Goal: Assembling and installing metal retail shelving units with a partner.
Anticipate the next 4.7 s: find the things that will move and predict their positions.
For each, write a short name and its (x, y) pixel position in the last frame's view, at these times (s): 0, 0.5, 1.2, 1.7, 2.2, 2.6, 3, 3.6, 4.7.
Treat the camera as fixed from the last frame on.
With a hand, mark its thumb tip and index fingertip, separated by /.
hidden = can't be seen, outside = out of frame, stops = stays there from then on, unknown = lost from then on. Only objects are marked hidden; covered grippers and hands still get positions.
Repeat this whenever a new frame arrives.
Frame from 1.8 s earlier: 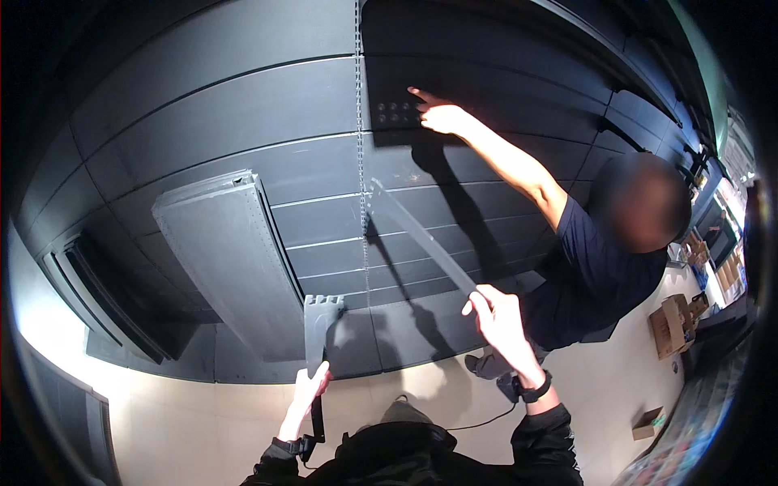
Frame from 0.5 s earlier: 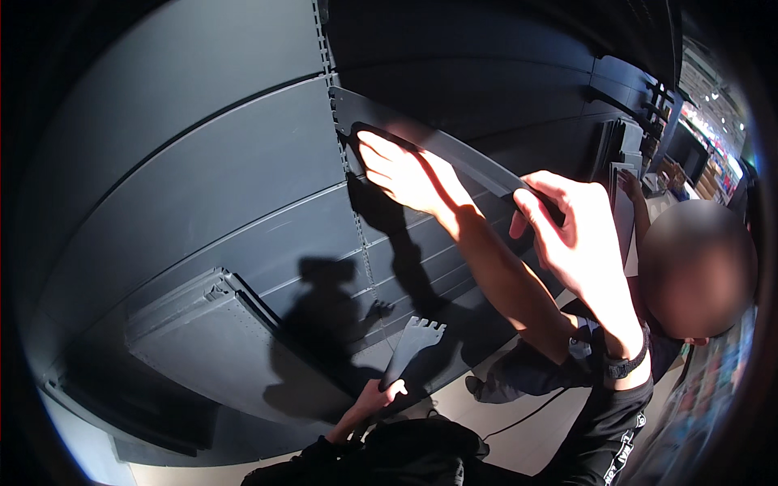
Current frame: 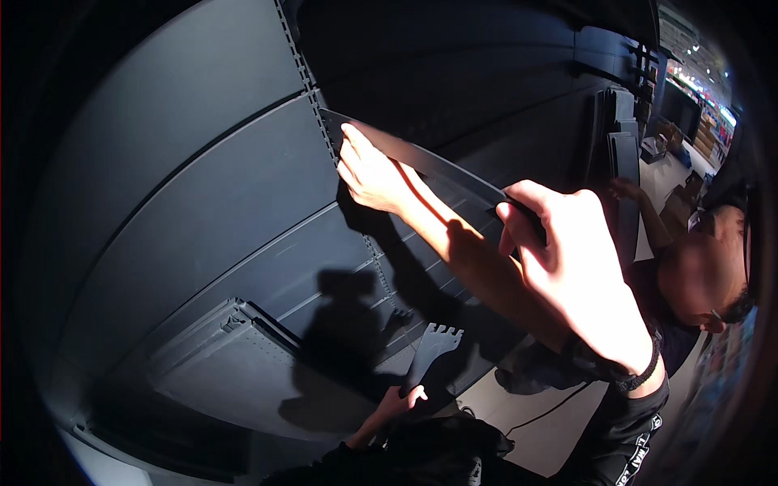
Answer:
dark metal shelf bracket: (419, 158) (408, 151) (432, 181) (432, 185) (431, 161) (449, 173) (418, 189) (419, 188) (413, 201)
dark metal shelf bracket: (419, 368) (418, 365) (423, 369) (421, 370) (420, 370) (416, 375) (406, 375) stops
left hand: (422, 388)/(423, 396) (419, 385)/(421, 394) (419, 388)/(422, 396) (410, 391)/(410, 399) (419, 390)/(419, 395) (420, 389)/(421, 395) (411, 393)/(412, 400) stops
right hand: (515, 212)/(520, 225) (499, 216)/(499, 207) (497, 253)/(497, 230) (485, 258)/(484, 222) (521, 226)/(520, 205) (554, 232)/(554, 234) (511, 246)/(513, 249) (503, 254)/(504, 248) (480, 275)/(483, 252)

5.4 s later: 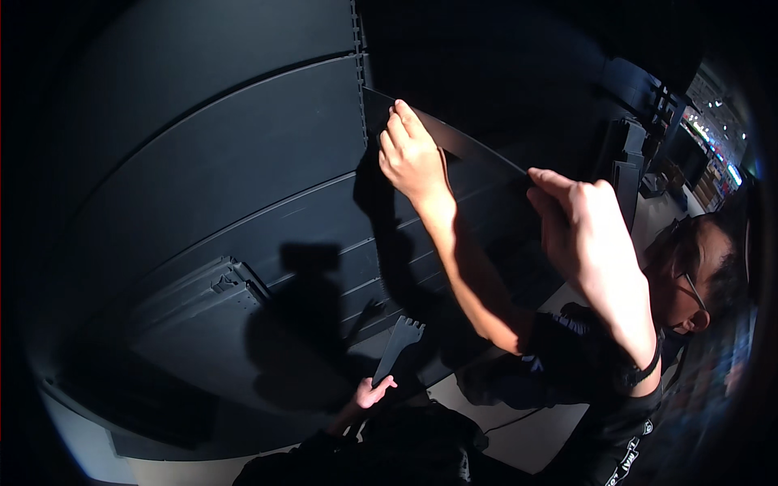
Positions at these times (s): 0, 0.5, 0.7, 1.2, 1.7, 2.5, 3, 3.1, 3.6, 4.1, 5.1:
dark metal shelf bracket: (456, 141) (451, 137) (454, 136) (487, 160) (487, 160) (487, 160) (452, 181) (468, 175) (491, 174) (511, 198) (427, 178)
dark metal shelf bracket: (387, 363) (378, 367) (377, 365) (387, 366) (398, 376) (428, 390) (391, 425) (386, 429) (405, 421) (403, 413) (411, 405)
left hand: (391, 378)/(394, 386) (383, 384)/(386, 391) (380, 384)/(384, 390) (390, 382)/(391, 389) (413, 381)/(415, 389) (441, 394)/(447, 399) (404, 431)/(413, 434) (400, 433)/(408, 437) (417, 424)/(423, 430) (416, 416)/(423, 423) (418, 421)/(418, 421)
right hand: (539, 200)/(543, 173) (544, 206)/(543, 179) (546, 203)/(543, 176) (562, 241)/(573, 205) (567, 263)/(595, 218) (520, 299)/(536, 228) (463, 302)/(452, 286) (523, 268)/(520, 266) (533, 265)/(534, 237) (540, 250)/(571, 198) (532, 215)/(537, 178)

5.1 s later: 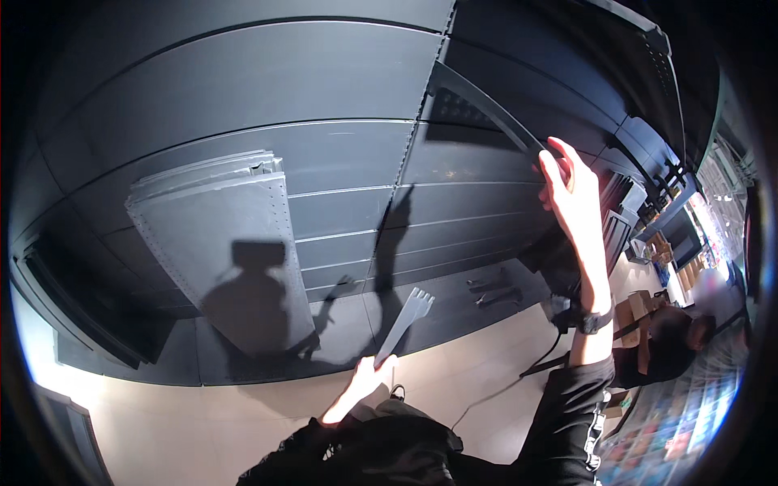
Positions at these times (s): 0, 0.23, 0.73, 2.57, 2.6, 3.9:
dark metal shelf bracket: (390, 343) (378, 345) (385, 336) (480, 97) (482, 95) (491, 103)
left hand: (393, 360)/(391, 363) (379, 365)/(375, 371) (387, 353)/(385, 359) (501, 108)/(491, 92) (503, 112)/(494, 95) (507, 112)/(499, 96)
right hand: (546, 155)/(551, 143) (542, 149)/(541, 149) (562, 156)/(561, 151) (551, 165)/(544, 181) (551, 170)/(542, 184) (551, 153)/(547, 176)

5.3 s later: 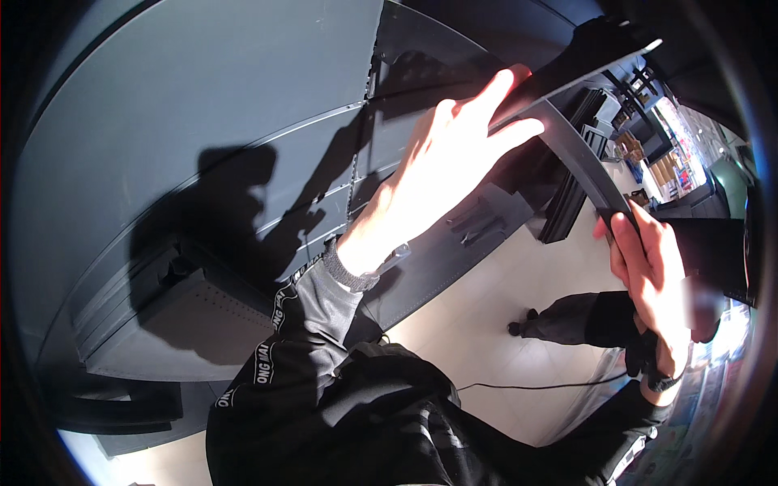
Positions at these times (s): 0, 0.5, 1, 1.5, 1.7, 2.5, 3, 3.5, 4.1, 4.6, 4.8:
dark metal shelf bracket: (553, 129) (523, 112) (557, 144) (572, 142) (568, 137) (532, 123) (543, 147) (524, 138) (512, 136) (507, 141) (505, 139)
dark metal shelf bracket: (535, 95) (513, 95) (365, 349) (319, 454) (304, 457) (454, 87) (463, 92) (479, 107) (473, 108) (465, 120) (464, 117)
left hand: (530, 143)/(512, 82) (497, 149)/(483, 90) (370, 374)/(360, 355) (330, 470)/(320, 457) (315, 463)/(311, 452) (509, 72)/(486, 91) (526, 98)/(503, 118) (560, 131)/(518, 140) (540, 149)/(504, 151) (537, 145)/(500, 155) (533, 136)/(497, 151)
right hand: (621, 218)/(605, 234) (600, 203)/(612, 205) (626, 230)/(614, 225) (629, 211)/(614, 202) (628, 199)/(612, 202) (598, 205)/(583, 211) (605, 235)/(591, 241) (599, 263)/(586, 265) (575, 265)/(565, 261) (569, 272)/(560, 261) (576, 270)/(574, 246)

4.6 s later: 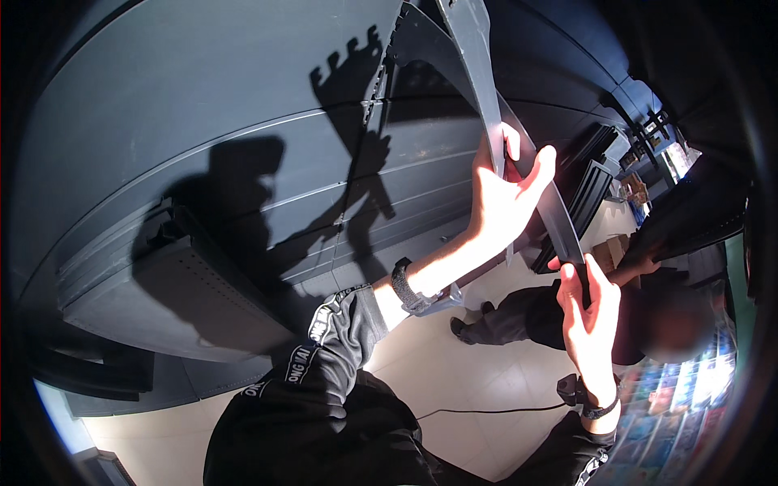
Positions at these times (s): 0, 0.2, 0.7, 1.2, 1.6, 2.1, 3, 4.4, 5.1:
dark metal shelf bracket: (525, 148) (522, 147) (529, 139) (525, 134) (522, 132) (517, 128) (555, 169) (580, 155) (611, 190)
dark metal shelf bracket: (492, 125) (492, 122) (489, 115) (494, 107) (492, 100) (493, 101) (492, 107) (507, 97) (433, 203)
left hand: (550, 155)/(518, 159) (548, 146)/(516, 155) (548, 135)/(516, 144) (551, 120)/(518, 131) (545, 115)/(512, 122) (545, 113)/(510, 122) (545, 116)/(511, 128) (553, 111)/(522, 126) (470, 186)/(467, 204)
right hand: (568, 271)/(561, 261) (575, 270)/(574, 248) (584, 247)/(578, 236) (589, 251)/(590, 228) (597, 244)/(586, 239) (585, 256)/(586, 227) (589, 248)/(581, 247) (607, 237)/(594, 243) (601, 217)/(602, 233)

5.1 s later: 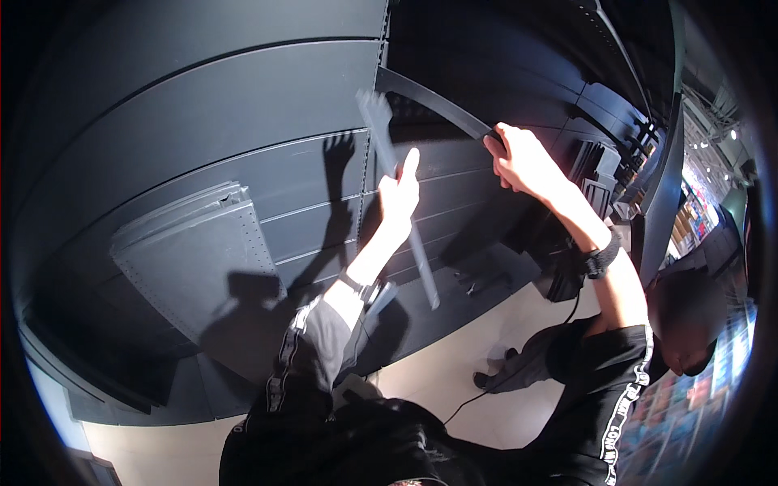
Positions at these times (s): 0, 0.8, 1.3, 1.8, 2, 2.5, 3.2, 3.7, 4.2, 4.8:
dark metal shelf bracket: (440, 104) (452, 115) stops
dark metal shelf bracket: (394, 176) (309, 439) outside outside outside (477, 446) (535, 309) (564, 208) (573, 176) (572, 175)
gray metal shelf panel: (663, 194) (663, 194) (663, 194) (663, 194) (663, 194) (663, 194) (575, 144) (584, 151) (568, 154) (564, 141)
left hand: (415, 161)/(417, 174) (323, 444)/(317, 453) outside outside outside (481, 454)/(472, 460) (445, 94)/(460, 106) (467, 135)/(475, 103) (455, 146)/(460, 108) (445, 112)/(452, 127)
right hand: (491, 145)/(500, 158) (392, 457)/(395, 454) outside outside outside outside/(437, 480) (516, 330)/(504, 336) (543, 225)/(526, 236) (555, 183)/(538, 187) (543, 159)/(549, 175)

